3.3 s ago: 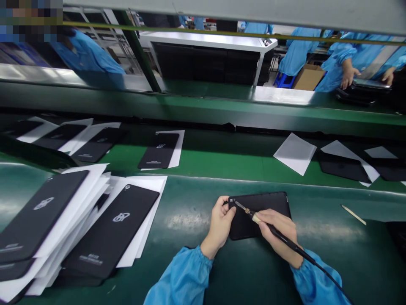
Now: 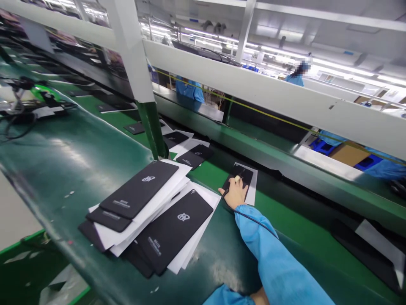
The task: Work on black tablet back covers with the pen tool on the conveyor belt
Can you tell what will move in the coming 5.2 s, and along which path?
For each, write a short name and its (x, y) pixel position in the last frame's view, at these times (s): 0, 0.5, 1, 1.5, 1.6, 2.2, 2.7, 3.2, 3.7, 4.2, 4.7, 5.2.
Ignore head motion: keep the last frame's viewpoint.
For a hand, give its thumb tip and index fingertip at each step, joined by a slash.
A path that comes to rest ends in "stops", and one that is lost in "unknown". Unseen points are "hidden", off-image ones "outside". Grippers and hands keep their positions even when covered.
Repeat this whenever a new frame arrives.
soldering iron pen tool: (236, 181) (248, 187) (301, 195) (371, 288) (388, 295) (366, 299) outside outside outside outside outside outside
black tablet back cover: (238, 180) (248, 187) (285, 191) outside outside (374, 293) (367, 287) (368, 289) (372, 289) (369, 290) (371, 287) (369, 287)
right hand: (221, 188)/(228, 182) (237, 191)/(244, 186) (302, 193)/(298, 187) (359, 278)/(352, 269) (369, 289)/(361, 273) (366, 298)/(352, 284) outside/(330, 301) outside/(325, 298) outside/(335, 298) (332, 297)/(327, 289) outside outside/(325, 301)

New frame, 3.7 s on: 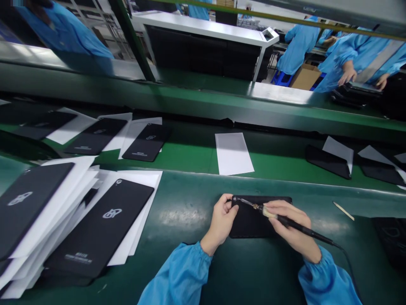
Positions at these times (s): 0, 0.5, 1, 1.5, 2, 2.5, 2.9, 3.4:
soldering iron pen tool: (279, 218) (276, 214) (279, 223) (270, 228) (266, 227) (269, 224) (267, 222) (276, 195)
right hand: (270, 218)/(266, 214) (265, 213)/(261, 210) (273, 220)/(270, 218) (264, 223)/(259, 220) (263, 224)/(258, 220) (262, 225)/(257, 219) (260, 222)/(254, 217) (271, 199)/(264, 195)

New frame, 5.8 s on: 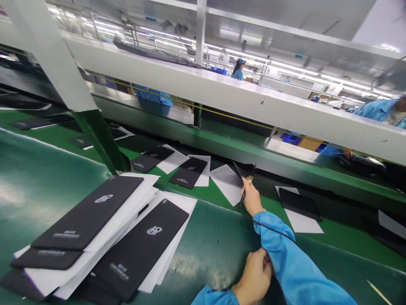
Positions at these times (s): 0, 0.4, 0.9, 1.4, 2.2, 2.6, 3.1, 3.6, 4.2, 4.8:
soldering iron pen tool: (248, 183) (300, 195) (324, 235) (325, 256) (302, 272) (301, 271) (308, 265) (305, 260) (302, 264) (304, 276)
black tablet back cover: (240, 175) (271, 193) (294, 254) (301, 259) (295, 259) (295, 259) (294, 261) (292, 262) stops
right hand: (246, 191)/(241, 178) (293, 190)/(287, 187) (312, 240)/(305, 231) (321, 252)/(315, 248) (294, 272)/(291, 264) (293, 271)/(289, 263) (300, 263)/(294, 258) (296, 259)/(291, 255) (294, 262)/(289, 258) (298, 272)/(294, 267)

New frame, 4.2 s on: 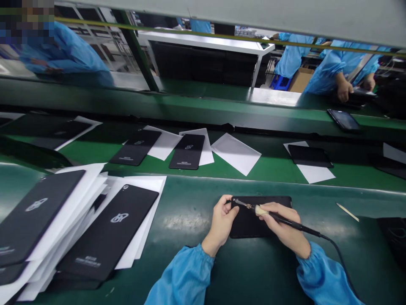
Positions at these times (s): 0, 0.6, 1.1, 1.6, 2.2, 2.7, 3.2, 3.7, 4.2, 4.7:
soldering iron pen tool: (271, 214) (273, 223) (272, 224) (268, 231) (284, 170) (230, 160) (212, 156) (224, 154) (293, 152) (311, 190)
black tablet back cover: (259, 217) (259, 216) (259, 216) (260, 215) (264, 192) (294, 161) stops
black tablet back cover: (187, 151) (187, 151) (187, 151) (187, 151) (187, 151) (187, 151) (193, 153) (205, 144) (240, 159) (256, 231)
left hand: (243, 207)/(236, 202) (243, 207)/(236, 202) (243, 207)/(236, 202) (242, 207)/(235, 202) (249, 211)/(243, 204) (253, 219)/(250, 213) (246, 214)/(245, 205) (249, 214)/(249, 211) (226, 199)/(220, 191) (238, 202)/(235, 199)
right hand: (264, 214)/(259, 211) (268, 220)/(264, 218) (266, 220)/(261, 219) (265, 228)/(260, 225) (279, 174)/(272, 173) (225, 160)/(220, 159) (197, 169)/(207, 161) (213, 162)/(217, 156) (284, 152)/(280, 151) (297, 192)/(292, 183)

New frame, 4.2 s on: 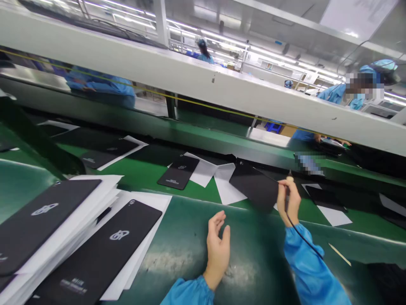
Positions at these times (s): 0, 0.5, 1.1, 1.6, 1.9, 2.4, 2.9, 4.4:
soldering iron pen tool: (289, 186) (306, 222) (289, 241) (274, 250) (273, 249) (276, 244) (272, 239) (273, 255)
black tablet back cover: (255, 186) (266, 242) (266, 240) stops
left hand: (229, 225)/(224, 217) (241, 229)/(237, 227) (246, 235)/(239, 231) stops
right hand: (282, 186)/(278, 184) (294, 224)/(290, 214) (283, 239)/(280, 234) (267, 250)/(264, 245) (267, 248)/(264, 244) (270, 243)/(266, 239) (268, 239)/(264, 237) (268, 250)/(264, 247)

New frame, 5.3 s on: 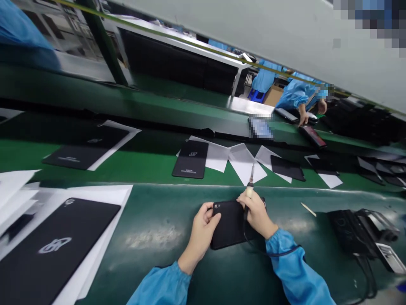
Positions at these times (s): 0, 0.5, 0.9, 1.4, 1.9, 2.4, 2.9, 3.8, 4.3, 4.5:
soldering iron pen tool: (248, 197) (245, 162) (196, 166) (227, 160) (276, 191) (288, 202) (255, 224) (250, 223) (250, 216) (251, 215)
black tablet back cover: (235, 223) (242, 172) (252, 174) stops
black tablet back cover: (191, 159) (191, 159) (189, 161) (205, 149) (232, 220) (235, 223) stops
left hand: (224, 213)/(219, 207) (228, 219)/(225, 214) (222, 226)/(226, 231) (222, 220)/(225, 223) (215, 207)/(214, 203) (220, 209)/(218, 207) (221, 213)/(215, 210) stops
right hand: (247, 202)/(238, 201) (233, 162)/(236, 163) (183, 175)/(191, 169) (219, 160)/(220, 159) (267, 192)/(265, 193) (287, 202)/(279, 191) (248, 224)/(244, 220) (244, 225)/(239, 222) (244, 218)/(239, 216) (243, 216)/(239, 215)

